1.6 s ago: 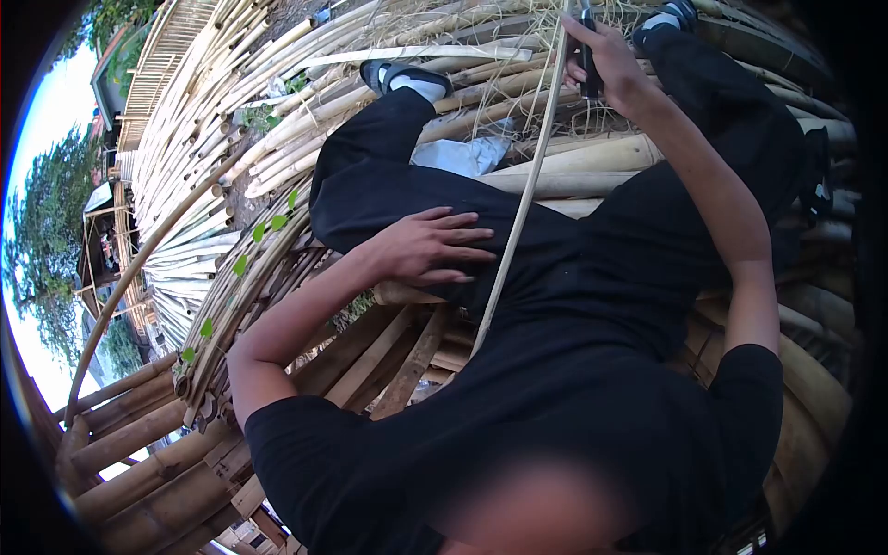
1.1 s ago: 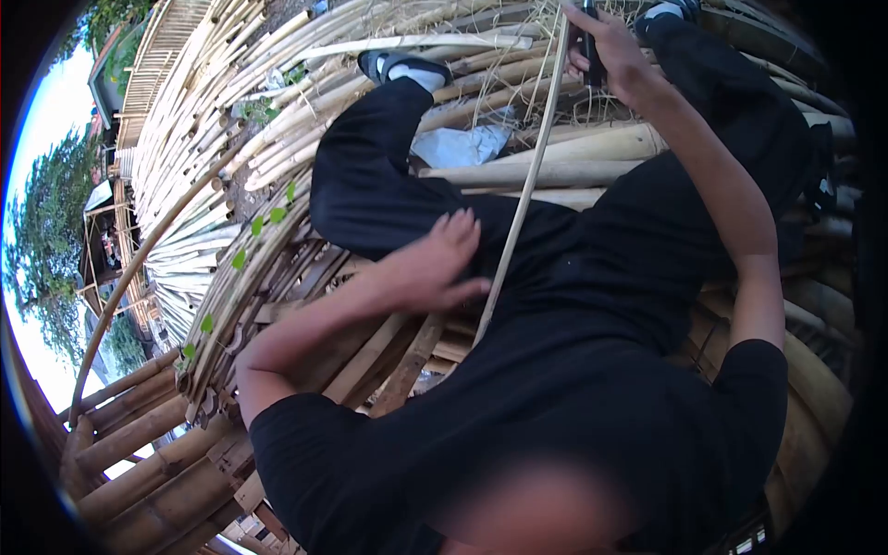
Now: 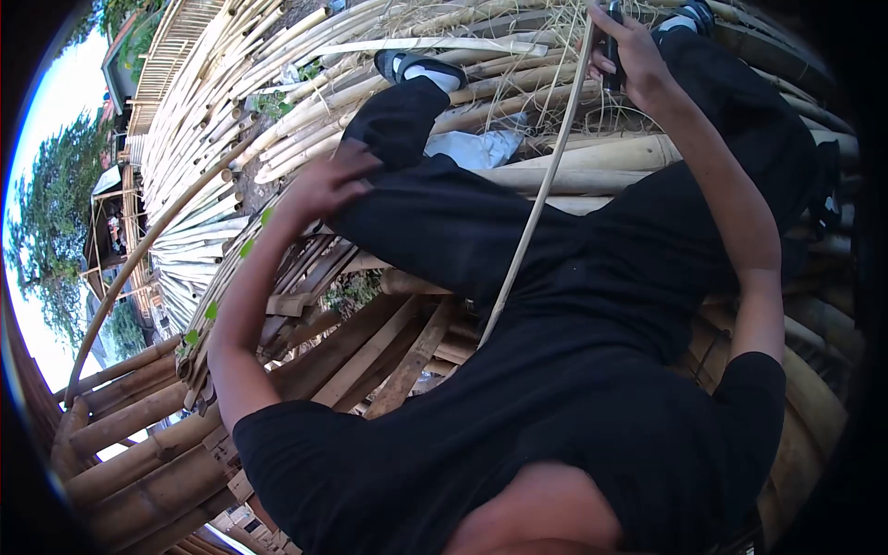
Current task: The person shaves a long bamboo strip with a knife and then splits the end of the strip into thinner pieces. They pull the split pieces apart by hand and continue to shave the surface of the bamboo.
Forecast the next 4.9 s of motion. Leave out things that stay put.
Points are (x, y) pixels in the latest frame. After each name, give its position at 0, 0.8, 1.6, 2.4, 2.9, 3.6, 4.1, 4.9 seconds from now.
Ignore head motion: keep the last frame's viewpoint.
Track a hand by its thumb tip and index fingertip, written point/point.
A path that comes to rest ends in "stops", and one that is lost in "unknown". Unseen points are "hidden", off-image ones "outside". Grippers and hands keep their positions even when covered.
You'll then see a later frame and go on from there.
long thin bamboo strip: (554, 166) (556, 158) (548, 153) (531, 108) (526, 118) (519, 129) (516, 144) (506, 128)
knife with black handle: (615, 22) (612, 15) (600, 15) (591, 34) (537, 56) (545, 71) (650, 19) (539, 69)
left hand: (343, 189)/(344, 166) (276, 171)/(278, 153) (335, 115)/(311, 110) (536, 84)/(555, 95) (529, 80)/(544, 95) (531, 84)/(539, 100) (532, 114)/(533, 129) (519, 81)/(531, 96)
right hand: (594, 4)/(596, 29) (589, 6)/(589, 31) (578, 10)/(581, 40) (579, 31)/(585, 50) (560, 64)/(573, 61) (566, 71)/(578, 69) (654, 24)/(664, 37) (560, 75)/(575, 79)

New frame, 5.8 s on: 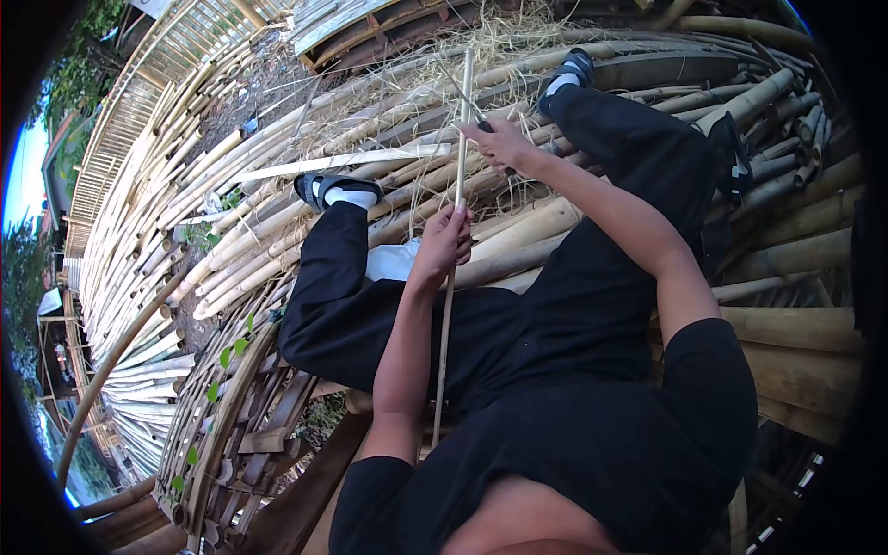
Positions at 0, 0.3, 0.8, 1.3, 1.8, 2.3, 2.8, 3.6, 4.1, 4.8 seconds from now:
long thin bamboo strip: (455, 233) (462, 228) (450, 237) (446, 245) (440, 244) (442, 248) (449, 250) (444, 255) stops
knife with black handle: (473, 110) (478, 113) (466, 141) (529, 94) (456, 150) (465, 141) (463, 156) (461, 160) (481, 101) (486, 116)
left hand: (461, 202)/(472, 216) (465, 178)/(481, 185) (459, 182)/(469, 183) (458, 193)/(468, 197) (452, 187)/(460, 191) (454, 190)/(463, 196) (463, 196)/(469, 203) (459, 197)/(463, 205) (454, 195)/(460, 204) (452, 201)/(452, 202)
right hand: (461, 126)/(470, 142) (467, 129)/(476, 143) (484, 143)/(495, 142) (526, 98)/(534, 99) (475, 151)/(480, 151) (481, 142)/(495, 142) (486, 147)/(503, 148) (485, 148)/(503, 151) (497, 106)/(509, 120) (492, 123)/(506, 128)

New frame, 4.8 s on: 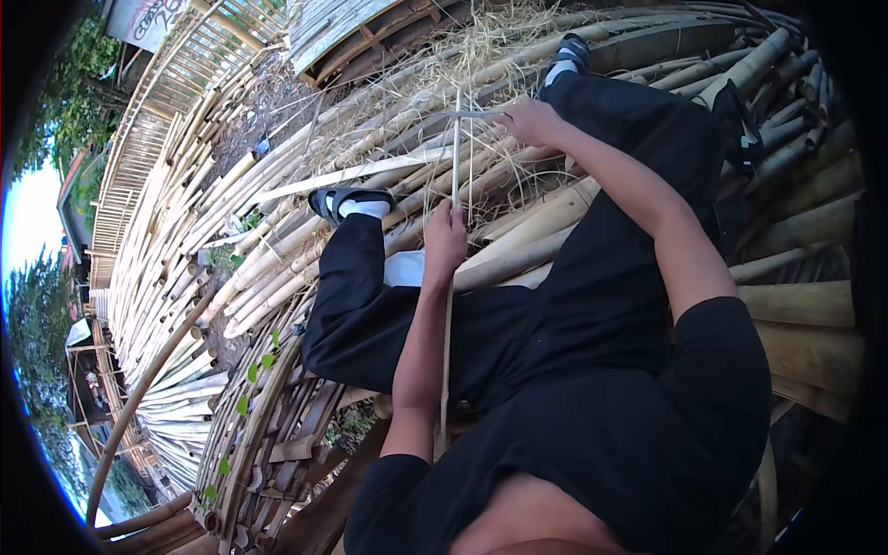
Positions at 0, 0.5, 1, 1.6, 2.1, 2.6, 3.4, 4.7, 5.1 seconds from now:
long thin bamboo strip: (451, 261) (451, 261) (454, 258) (443, 248) (450, 255) (462, 259) (446, 255) (435, 201) (457, 216)
knife with black handle: (483, 115) (480, 115) (460, 163) (456, 134) (475, 122) (486, 106) (534, 82) (461, 157) (499, 104)
left hand: (457, 204)/(458, 204) (458, 208)/(458, 212) (460, 204)/(462, 210) (443, 186)/(453, 191) (451, 188)/(458, 194) (466, 189)/(472, 196) (444, 192)/(451, 198) (412, 76)/(423, 75) (445, 195)/(466, 205)
right hand: (489, 122)/(505, 124) (493, 118)/(509, 122) (479, 161)/(490, 157) (476, 133)/(490, 135) (482, 123)/(501, 129) (494, 108)/(510, 113) (541, 77)/(555, 90) (434, 205)/(437, 213) (458, 128)/(461, 136)

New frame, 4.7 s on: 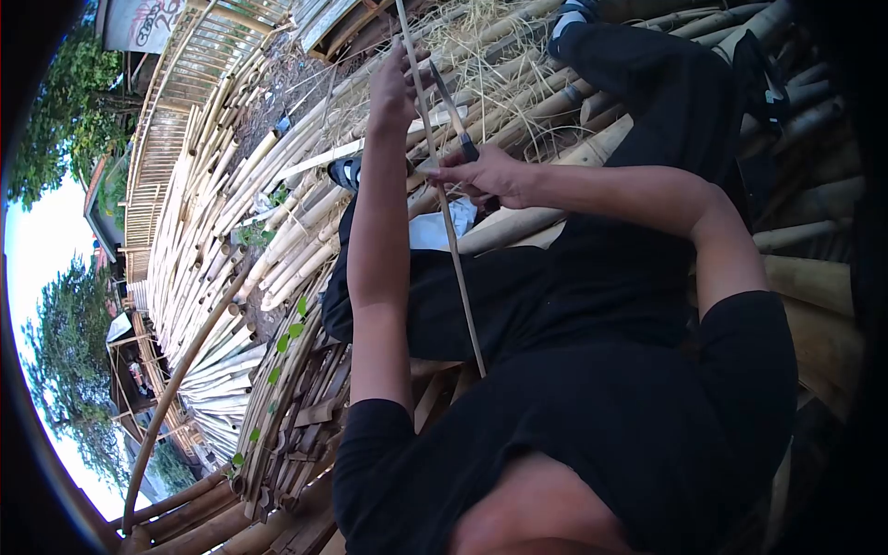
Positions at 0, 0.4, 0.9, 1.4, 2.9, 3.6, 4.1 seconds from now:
long thin bamboo strip: (436, 164) (459, 178) (480, 163) (492, 145) (431, 143) (437, 144) (444, 141)
knife with black handle: (455, 118) (491, 60) (529, 37) (552, 16) (447, 157) (448, 158) (476, 85)
left hand: (402, 43)/(415, 41) (445, 158)/(471, 166) (489, 186)/(503, 191) (491, 215)/(498, 212) (440, 174)/(450, 184) (445, 176)/(454, 182) (450, 177)/(458, 183)
right hand: (431, 169)/(437, 176) (450, 89)/(456, 97) (487, 56)/(504, 63) (512, 14)/(520, 27) (465, 156)/(481, 150) (466, 156)/(483, 152) (489, 90)/(505, 92)

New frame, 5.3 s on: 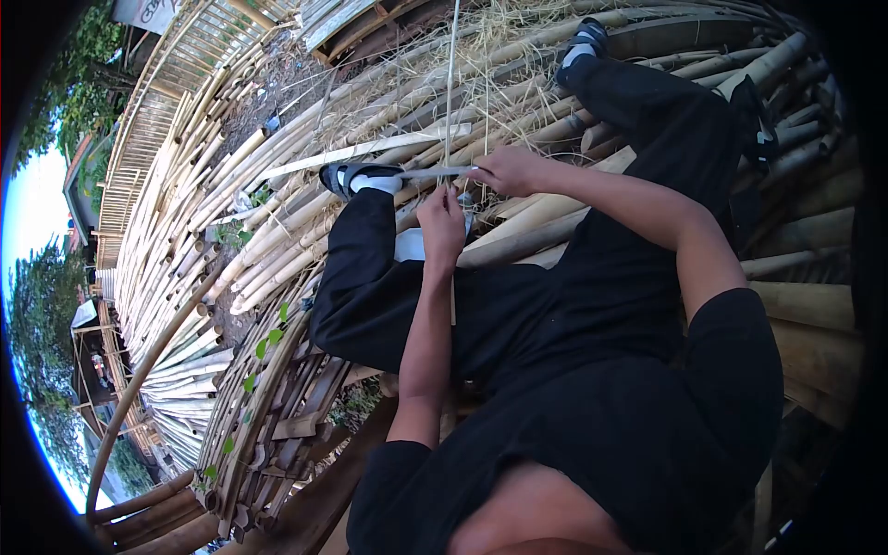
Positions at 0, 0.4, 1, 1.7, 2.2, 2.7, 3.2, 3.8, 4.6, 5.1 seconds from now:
knife with black handle: (455, 171) (474, 133) (458, 164) (463, 149) (465, 160) (499, 85) (463, 144) (483, 89) (474, 130) (482, 113)
left hand: (452, 185)/(453, 191) (462, 192)/(461, 201) (454, 187)/(459, 192) (451, 188)/(457, 196) (456, 188)/(462, 198) (458, 181)/(471, 189) (453, 183)/(467, 190) (456, 185)/(468, 193) stops
right hand: (469, 173)/(486, 173) (494, 137)/(507, 139) (480, 162)/(492, 163) (481, 144)/(494, 145) (487, 152)/(499, 151) (509, 90)/(526, 105) (486, 125)/(502, 127) (504, 93)/(517, 100) (484, 128)/(493, 130) (498, 114)/(513, 118)

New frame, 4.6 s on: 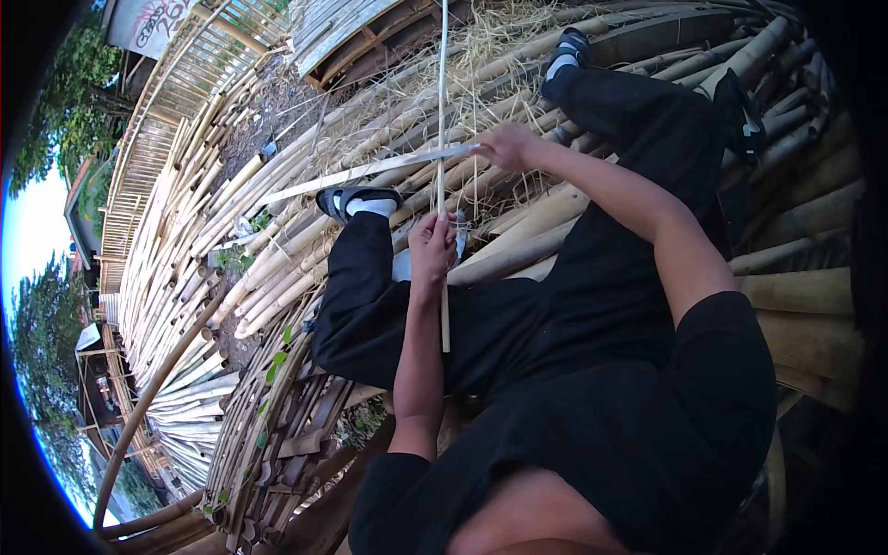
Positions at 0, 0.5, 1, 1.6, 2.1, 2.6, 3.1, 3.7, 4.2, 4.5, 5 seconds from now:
long thin bamboo strip: (441, 169) (449, 169) (442, 171) (452, 167) (443, 174) (452, 178) (448, 167) (447, 202) (377, 231) (292, 173) hidden
knife with black handle: (461, 150) (468, 132) (453, 179) (470, 138) (457, 180) (529, 68) (462, 94) (452, 141) (432, 131) (425, 63) outside
left hand: (444, 210)/(456, 215) (450, 209)/(460, 215) (444, 211)/(455, 217) (450, 208)/(463, 214) (443, 214)/(454, 218) (448, 228)/(460, 234) (444, 219)/(458, 216) (428, 251)/(440, 253) (341, 228)/(411, 233) (430, 219)/(447, 228) (460, 225)/(467, 230)
right hand: (470, 147)/(480, 149) (483, 132)/(499, 134) (469, 180)/(483, 174) (484, 135)/(494, 132) (477, 175)/(485, 167) (532, 75)/(540, 86) (472, 112)/(482, 101) (496, 139)/(486, 136) (471, 124)/(468, 119) (461, 73)/(465, 65) outside

